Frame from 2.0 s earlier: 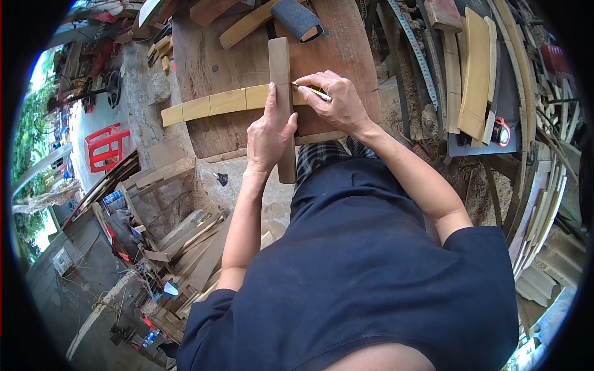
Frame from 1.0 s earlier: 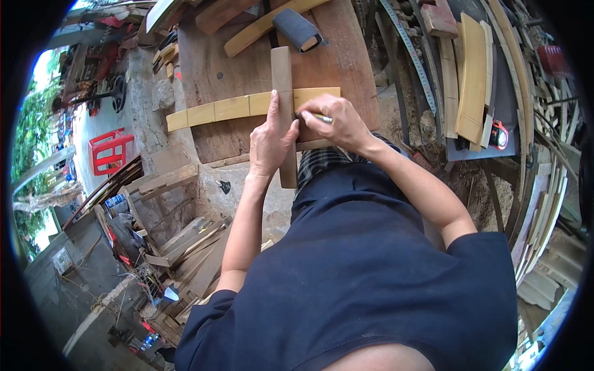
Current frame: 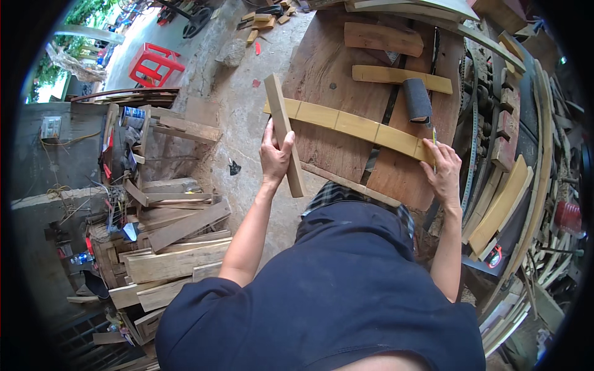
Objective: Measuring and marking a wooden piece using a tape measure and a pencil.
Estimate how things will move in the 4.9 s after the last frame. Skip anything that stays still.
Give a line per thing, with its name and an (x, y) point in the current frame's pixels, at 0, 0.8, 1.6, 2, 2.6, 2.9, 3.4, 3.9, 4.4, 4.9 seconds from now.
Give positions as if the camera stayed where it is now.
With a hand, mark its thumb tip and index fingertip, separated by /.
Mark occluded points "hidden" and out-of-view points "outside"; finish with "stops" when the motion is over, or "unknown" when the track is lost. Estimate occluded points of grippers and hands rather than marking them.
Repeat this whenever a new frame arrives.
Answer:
yellow-green pencil: (434, 142) (441, 147) (384, 113) (320, 101) (312, 103) (310, 103) (310, 104) (314, 102) (312, 103) (309, 113)
left hand: (292, 133)/(274, 119) (288, 127)/(274, 103) stops
right hand: (422, 164)/(426, 138) (428, 162)/(435, 138) (383, 106)/(371, 103) (313, 99)/(308, 99) (302, 101)/(302, 98) (302, 102)/(303, 98) (301, 102)/(302, 98) (306, 100)/(305, 97) (303, 101)/(305, 98) (300, 112)/(300, 109)

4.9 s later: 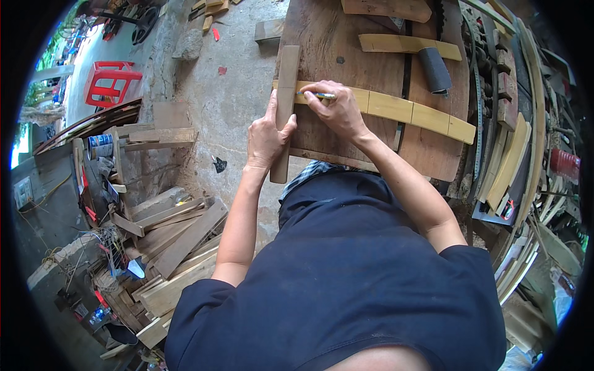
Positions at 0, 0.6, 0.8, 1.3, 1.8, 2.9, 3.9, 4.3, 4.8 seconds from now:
short brown wooden strip: (285, 113) (285, 114) (284, 114) (285, 112) (284, 114) (328, 115) stops
yellow-green pencil: (316, 95) (318, 81) (318, 95) (317, 84) (385, 84) (374, 94) (382, 91) (369, 94) (364, 97)
left hand: (295, 118)/(271, 89) (296, 116)/(272, 88) (296, 117)/(272, 88) (296, 116)/(271, 88) (295, 116)/(270, 89) (339, 120)/(315, 83) stops
right hand: (306, 95)/(304, 91) (309, 81)/(307, 79) (306, 95)/(306, 93) (308, 82)/(307, 79) (375, 78)/(368, 78) (367, 90)/(364, 86) (374, 86)/(369, 82) (362, 91)/(360, 87) (356, 94)/(354, 90)

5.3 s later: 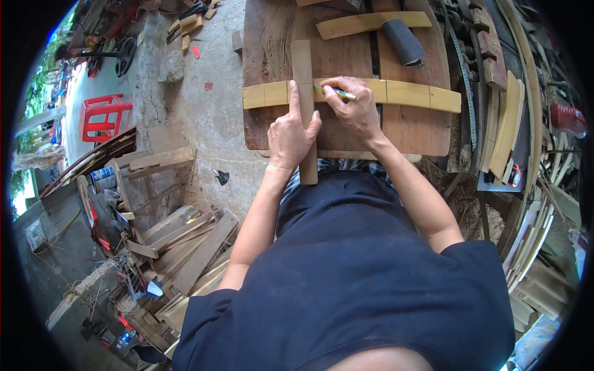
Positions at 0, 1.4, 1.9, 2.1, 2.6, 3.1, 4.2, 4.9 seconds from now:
short brown wooden strip: (305, 111) (286, 113) (355, 110) (338, 112) (346, 110) stops
yellow-green pencil: (336, 91) (395, 83) (402, 81) (400, 82) (398, 82) (392, 84) (382, 87) (383, 93)
left hand: (317, 115)/(288, 82) (297, 113)/(266, 85) (366, 114)/(340, 77) (350, 113)/(319, 81) (357, 111)/(328, 78) stops
right hand: (326, 90)/(325, 87) (385, 78)/(380, 76) (396, 77)/(386, 75) (393, 78)/(384, 77) (392, 79)/(382, 77) (384, 81)/(378, 78) (372, 89)/(368, 86) (375, 93)/(370, 89)

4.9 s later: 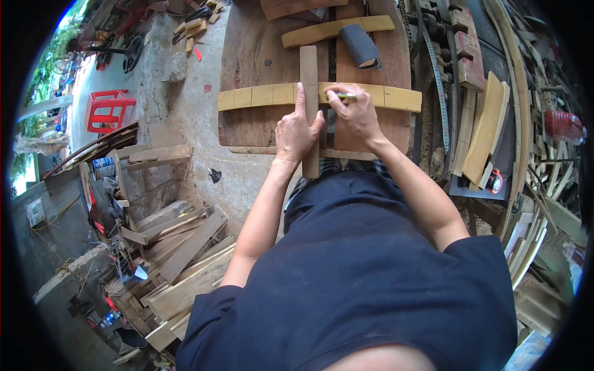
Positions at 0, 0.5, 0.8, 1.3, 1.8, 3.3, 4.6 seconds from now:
long curved yellow wooden slat with pencil marks: (321, 93) (321, 92) (304, 96) (278, 94) (285, 94) stops
short brown wooden strip: (311, 111) (263, 127) (264, 127) (295, 116) (301, 115) (305, 114) (309, 114)
yellow-green pencil: (339, 95) (381, 89) (351, 88) (350, 82) (364, 102) (334, 110) (372, 103)
left hand: (321, 115)/(295, 83) (274, 124)/(244, 103) (276, 127)/(246, 103) (305, 120)/(281, 89) (310, 119)/(290, 87) (315, 121)/(297, 85) (319, 122)/(301, 85)
right hand: (329, 95)/(328, 92) (366, 102)/(371, 78) (344, 112)/(345, 88) (346, 102)/(346, 69) (353, 98)/(351, 93) (325, 107)/(324, 102) (363, 100)/(358, 96)

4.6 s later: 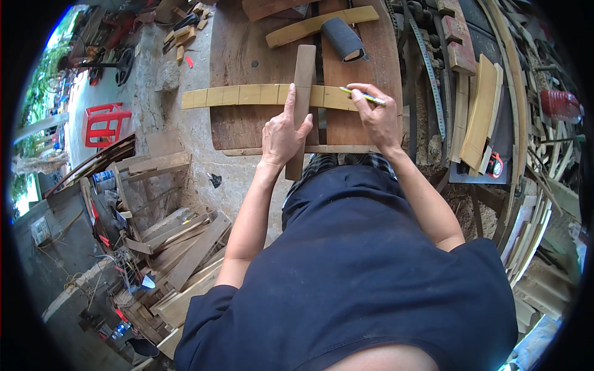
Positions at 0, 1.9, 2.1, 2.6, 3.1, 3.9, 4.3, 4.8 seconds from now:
long curved yellow wooden slat with pencil marks: (277, 95) (277, 95) (277, 95) (277, 95) (277, 93) (283, 79) (275, 72) (297, 80)
short brown wooden strip: (301, 111) (322, 123) (323, 122) (323, 122) (314, 118) (257, 134) (263, 124) (257, 127)
yellow-green pencil: (363, 96) (364, 104) (364, 110) (367, 100) (377, 110) (392, 84) (362, 67) (341, 61)
left hand: (311, 118)/(290, 83) (342, 133)/(322, 96) (342, 133)/(321, 97) (342, 133)/(322, 96) (326, 130)/(299, 96) (254, 144)/(221, 130) (257, 134)/(225, 119) (251, 134)/(219, 121)
right hand: (353, 93)/(348, 90) (358, 104)/(355, 97) (356, 107)/(354, 101) (359, 100)/(356, 95) (364, 112)/(361, 100) (387, 95)/(385, 92) (348, 95)/(355, 67) (342, 92)/(337, 65)

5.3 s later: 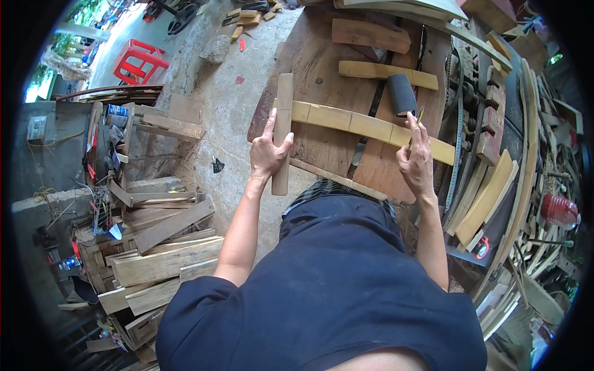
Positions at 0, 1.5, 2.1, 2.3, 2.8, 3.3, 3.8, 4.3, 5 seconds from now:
short brown wooden strip: (282, 134) (282, 129) (345, 92) (337, 82) stops
yellow-green pencil: (417, 124) (369, 128) (444, 153) (463, 179) hidden hidden hidden hidden (385, 96)
blue-grey measuring tape strip: (459, 144) (459, 144) (459, 144) (463, 127) (460, 122) (372, 97) (362, 127) (356, 127) (357, 128)
left hand: (292, 135)/(272, 107) (286, 137)/(275, 104) (308, 89)/(322, 75) (317, 84)/(328, 70) (288, 118)/(294, 100) (286, 140)/(283, 122) (268, 126)/(262, 110) (294, 134)/(288, 110) (293, 135)/(285, 111)
right hand: (402, 147)/(410, 114) (363, 120)/(353, 125) (443, 142)/(434, 141) (459, 175)/(463, 173) (453, 165)/(455, 159) (432, 155)/(431, 129) (405, 144)/(397, 124) (411, 150)/(399, 128) (385, 83)/(372, 88)

